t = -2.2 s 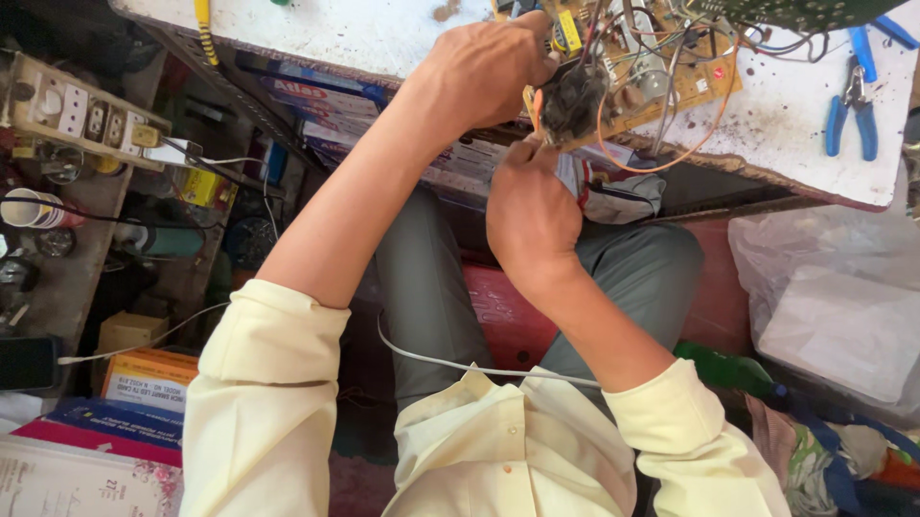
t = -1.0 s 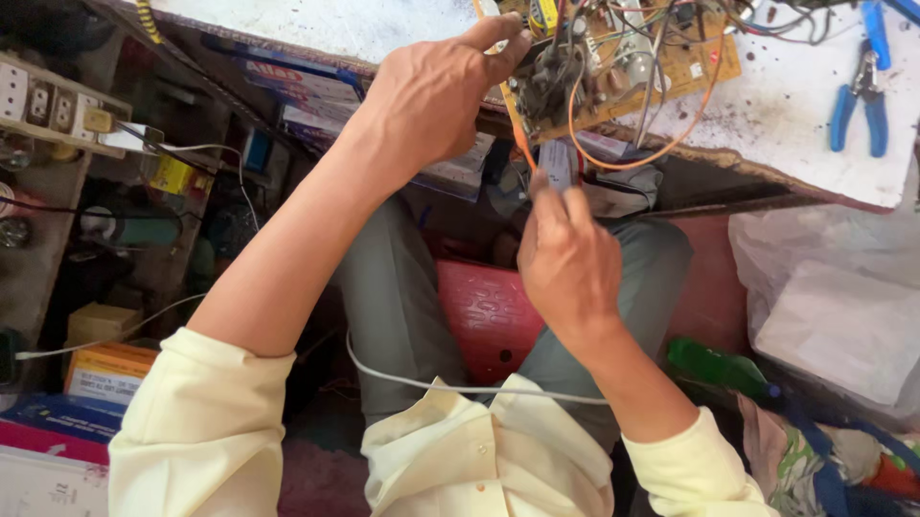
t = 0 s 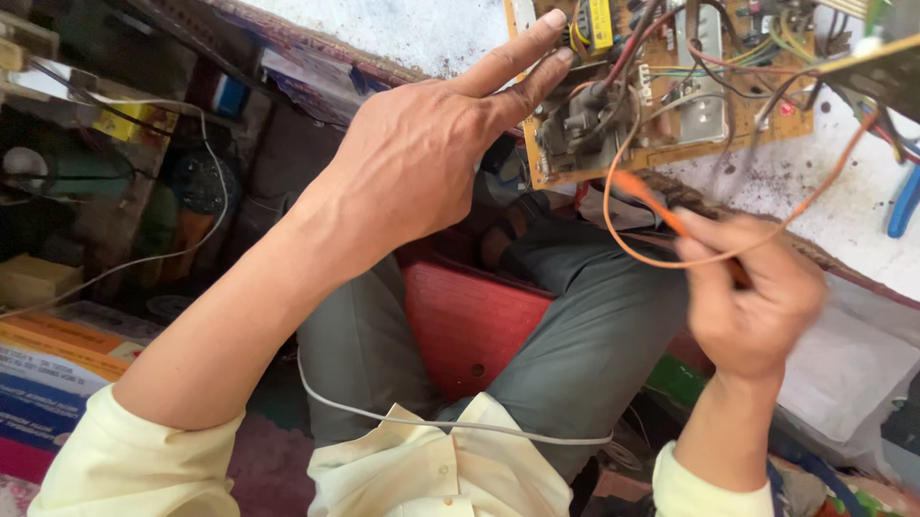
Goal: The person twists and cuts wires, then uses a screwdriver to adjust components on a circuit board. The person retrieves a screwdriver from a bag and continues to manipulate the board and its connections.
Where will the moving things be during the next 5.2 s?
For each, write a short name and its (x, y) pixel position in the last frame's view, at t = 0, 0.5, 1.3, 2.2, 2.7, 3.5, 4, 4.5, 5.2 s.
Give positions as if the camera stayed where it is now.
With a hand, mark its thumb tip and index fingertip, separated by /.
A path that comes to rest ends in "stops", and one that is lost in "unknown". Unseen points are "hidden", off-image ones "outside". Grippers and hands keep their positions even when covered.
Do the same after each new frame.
orange toothbrush: (676, 224) (617, 247) (619, 225) (639, 196) (622, 158) (624, 179) (628, 182) (608, 217) (687, 298)
tan circuit board with wires: (654, 57) (646, 63) (666, 79) (660, 93) (662, 92) (644, 71) (633, 83) (616, 87) (624, 64)
left hand: (448, 146)/(557, 53) (490, 221)/(554, 53) (539, 215)/(563, 81) (531, 201)/(549, 81) (532, 204)/(553, 78) (533, 200)/(545, 72) (523, 206)/(540, 78) (516, 203)/(535, 77) (511, 195)/(538, 66)
right hand: (685, 234)/(690, 226) (621, 258)/(629, 249) (648, 248)/(652, 249) (646, 220)/(645, 232) (628, 211)/(630, 211) (617, 225)/(629, 195) (637, 230)/(637, 234) (598, 256)/(601, 267) (692, 304)/(690, 303)

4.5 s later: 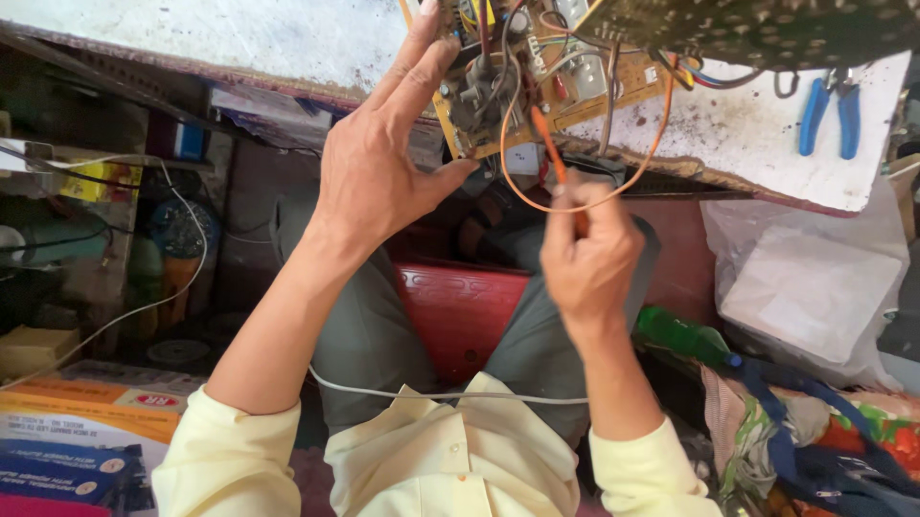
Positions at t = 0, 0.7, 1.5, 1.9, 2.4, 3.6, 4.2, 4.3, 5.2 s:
orange toothbrush: (559, 168) (656, 209) (828, 246) (793, 291) (841, 274) (895, 174) stops
tan circuit board with wires: (532, 43) (536, 21) (531, 67) (543, 91) (522, 121) (484, 149) (462, 228) stops
left hand: (465, 167)/(449, 45) (459, 160)/(451, 36) (464, 228)/(438, 195) (585, 170)/(588, 175) (508, 212)/(517, 200) (343, 180)/(329, 106) (391, 276)/(311, 251) (396, 262)/(312, 235) (464, 336)/(434, 288)
right hand: (553, 203)/(558, 213) (661, 238)/(660, 239) (740, 215)/(749, 201) (685, 219)/(690, 201) (777, 234)/(768, 212) (682, 209)/(690, 194) (657, 305)/(647, 297) (643, 279)/(661, 277) (733, 148)/(737, 144)

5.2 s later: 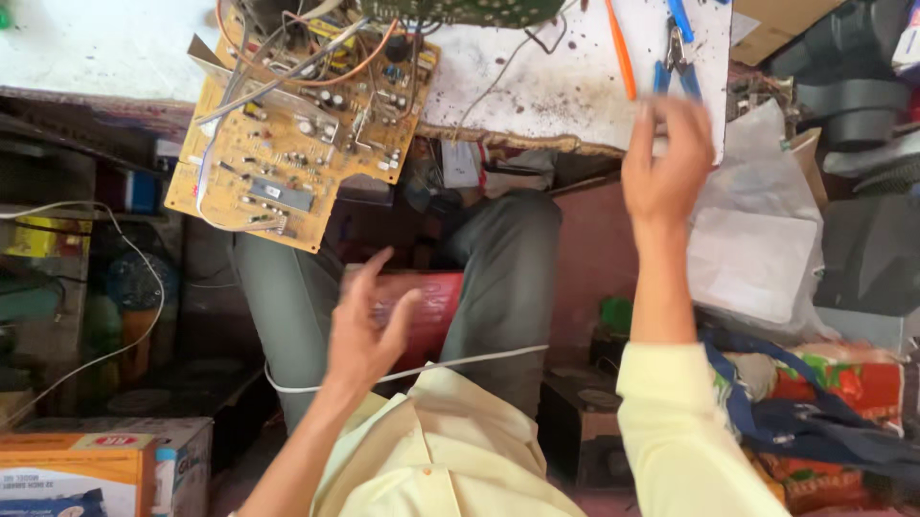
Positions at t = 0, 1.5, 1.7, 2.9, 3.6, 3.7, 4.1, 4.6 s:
orange toothbrush: (620, 46) (424, 176) (436, 185) (453, 157) (542, 157) (545, 162) (498, 172) (496, 180)
tan circuit board with wires: (302, 115) (292, 122) (285, 128) (287, 115) (312, 65) (311, 61) (318, 83) (329, 103)
left hand: (410, 302)/(385, 260) (404, 190)/(413, 190) (403, 190)/(414, 188) (404, 188)/(416, 186) (404, 184)/(415, 185) (403, 184)/(414, 186) (407, 187)/(415, 187) (411, 195)/(418, 199)
right hand: (645, 119)/(648, 116) (458, 186)/(464, 131) (463, 185)/(463, 136) (498, 164)/(505, 164) (568, 187)/(572, 186) (571, 191)/(581, 180) (533, 201)/(539, 184) (488, 174)/(483, 164)

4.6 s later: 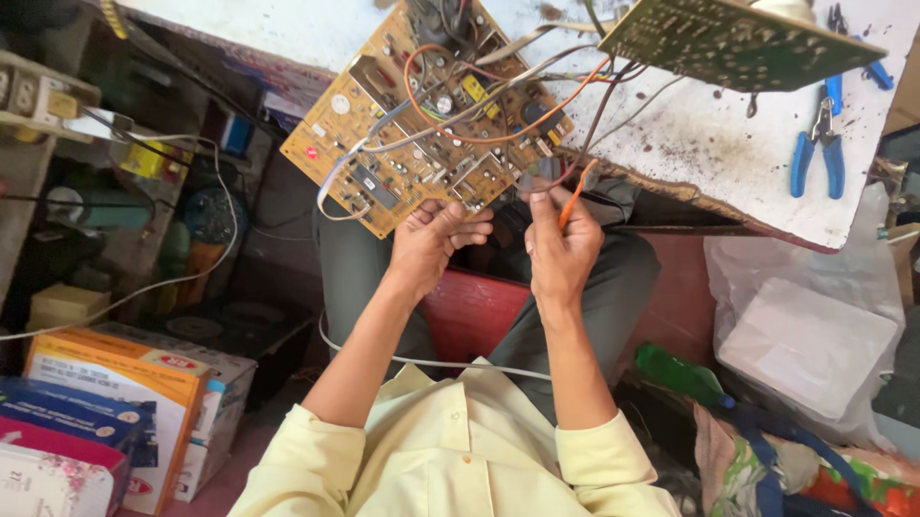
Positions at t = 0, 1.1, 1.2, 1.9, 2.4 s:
orange toothbrush: (568, 210) (565, 205) (563, 202) (603, 209) (589, 138)
right hand: (540, 196)/(536, 186) (531, 191)/(532, 168) (529, 190)/(532, 165) (592, 217)/(596, 188) (596, 156)/(599, 155)

